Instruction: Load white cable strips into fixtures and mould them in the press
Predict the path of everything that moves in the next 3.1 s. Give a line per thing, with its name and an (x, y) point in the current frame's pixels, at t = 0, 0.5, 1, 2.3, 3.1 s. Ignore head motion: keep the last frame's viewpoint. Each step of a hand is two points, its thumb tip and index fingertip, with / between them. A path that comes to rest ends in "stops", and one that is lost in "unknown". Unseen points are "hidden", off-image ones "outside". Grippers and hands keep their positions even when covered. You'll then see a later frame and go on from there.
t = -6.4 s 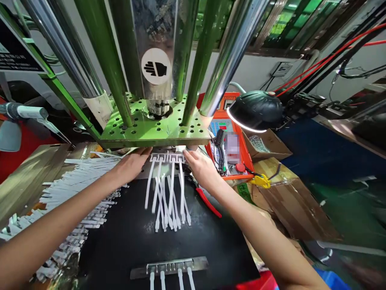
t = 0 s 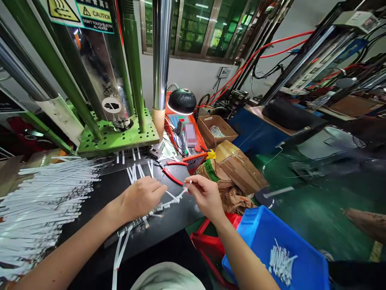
metal fixture bar: (130, 226) (130, 226) (130, 226) (130, 226) (137, 220)
white plastic runner: (171, 201) (178, 179) (170, 173) stops
left hand: (162, 191)/(164, 192) (81, 183)/(87, 181) (71, 283)/(80, 253) (82, 192)/(80, 193) (130, 227)/(134, 226)
right hand: (188, 183)/(185, 184) (186, 175)/(186, 174) (162, 206)/(155, 195) (104, 174)/(105, 174) (147, 221)/(140, 225)

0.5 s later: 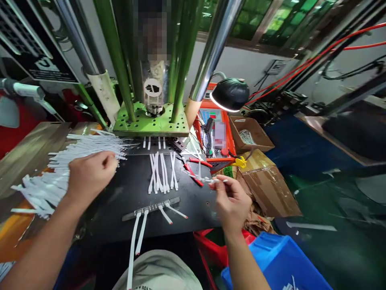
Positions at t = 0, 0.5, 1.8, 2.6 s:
white plastic runner: (202, 179) (193, 169) stops
left hand: (113, 159)/(116, 158) (95, 241)/(104, 219) (112, 167)/(111, 168) (147, 211)/(151, 211)
right hand: (214, 177)/(212, 176) (181, 201)/(175, 188) (130, 155)/(130, 154) (164, 210)/(156, 212)

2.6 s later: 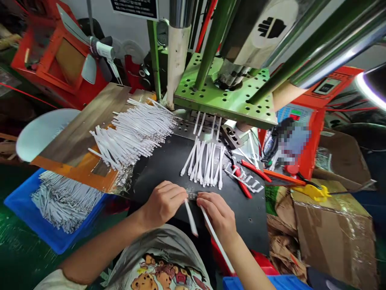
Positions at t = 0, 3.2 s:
set of white cable strips: (207, 125) (215, 132)
set of white cable strips: (204, 226) (188, 213)
left hand: (185, 198)/(188, 200) (195, 119)/(200, 113)
right hand: (202, 206)/(195, 205) (239, 127)/(234, 125)

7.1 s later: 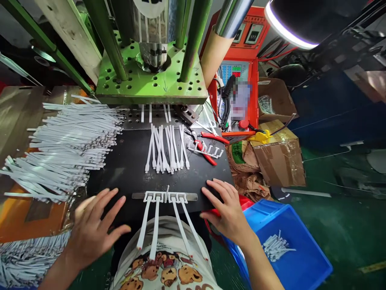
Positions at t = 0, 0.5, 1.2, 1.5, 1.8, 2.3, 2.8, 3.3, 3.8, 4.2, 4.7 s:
white plastic runner: (166, 197) (165, 193) (170, 183) (170, 176) (192, 179) (205, 140) stops
set of white cable strips: (168, 227) (168, 227) (168, 227) (168, 227) (168, 227) (168, 227) (170, 190) (60, 159) hidden hidden hidden
white cable strip: hidden hidden hidden hidden hidden hidden hidden hidden outside (133, 220) (164, 223)
white cable strip: hidden hidden hidden hidden hidden hidden hidden hidden (112, 151) (198, 208) (180, 224)
left hand: (123, 215)/(127, 197) (135, 196)/(140, 202) (150, 168)/(160, 168) (151, 168)/(156, 171) (112, 152)/(119, 149) (117, 234)/(126, 216) (158, 191)/(157, 199) (83, 146)/(90, 150) (35, 172)/(39, 156) (153, 206)/(156, 203) (159, 207)/(160, 205)
right hand: (202, 206)/(200, 190) (170, 169)/(168, 179) (191, 152)/(181, 156) (204, 161)/(193, 160) (223, 164)/(214, 157) (211, 175)/(208, 162) (179, 190)/(180, 198) (133, 144)/(134, 145) (131, 153)/(128, 157) (176, 203)/(170, 203) (171, 192)/(161, 199)

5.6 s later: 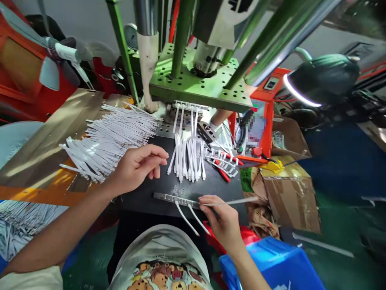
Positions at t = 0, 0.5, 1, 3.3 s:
metal fixture bar: (181, 201) (186, 202) (185, 200) (150, 192)
metal fixture bar: (190, 106) (190, 106) (190, 106) (208, 203)
white plastic runner: (189, 106) (189, 106) (189, 106) (210, 203)
set of white cable strips: (186, 122) (186, 122) (186, 122) (222, 222)
white cable strip: (187, 220) (187, 220) (187, 220) (135, 220)
white cable strip: (199, 221) (199, 221) (199, 221) (154, 225)
white cable strip: hidden (153, 224) (165, 237) (118, 219)
white cable strip: (235, 201) (209, 216) (212, 239) (162, 231)
left hand: (162, 158)/(165, 159) (171, 204)/(176, 203) (169, 202)/(175, 201) (126, 185)/(136, 183)
right hand: (204, 205)/(200, 205) (203, 211)/(198, 208) (203, 210)/(195, 207) (235, 208)/(225, 202)

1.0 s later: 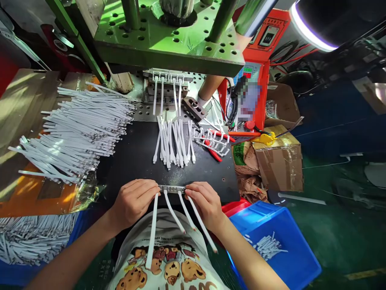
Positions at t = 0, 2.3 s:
metal fixture bar: (173, 189) (136, 186)
metal fixture bar: (168, 77) (198, 187)
white plastic runner: (168, 78) (201, 187)
set of white cable strips: (168, 98) (213, 204)
white cable strip: (174, 213) (115, 222)
white cable strip: (187, 212) (138, 222)
white cable strip: (152, 231) (100, 221)
white cable strip: (202, 225) (152, 223)
left hand: (156, 194)/(161, 192) (105, 184)/(116, 180)
right hand: (192, 197)/(184, 195) (226, 188)/(215, 184)

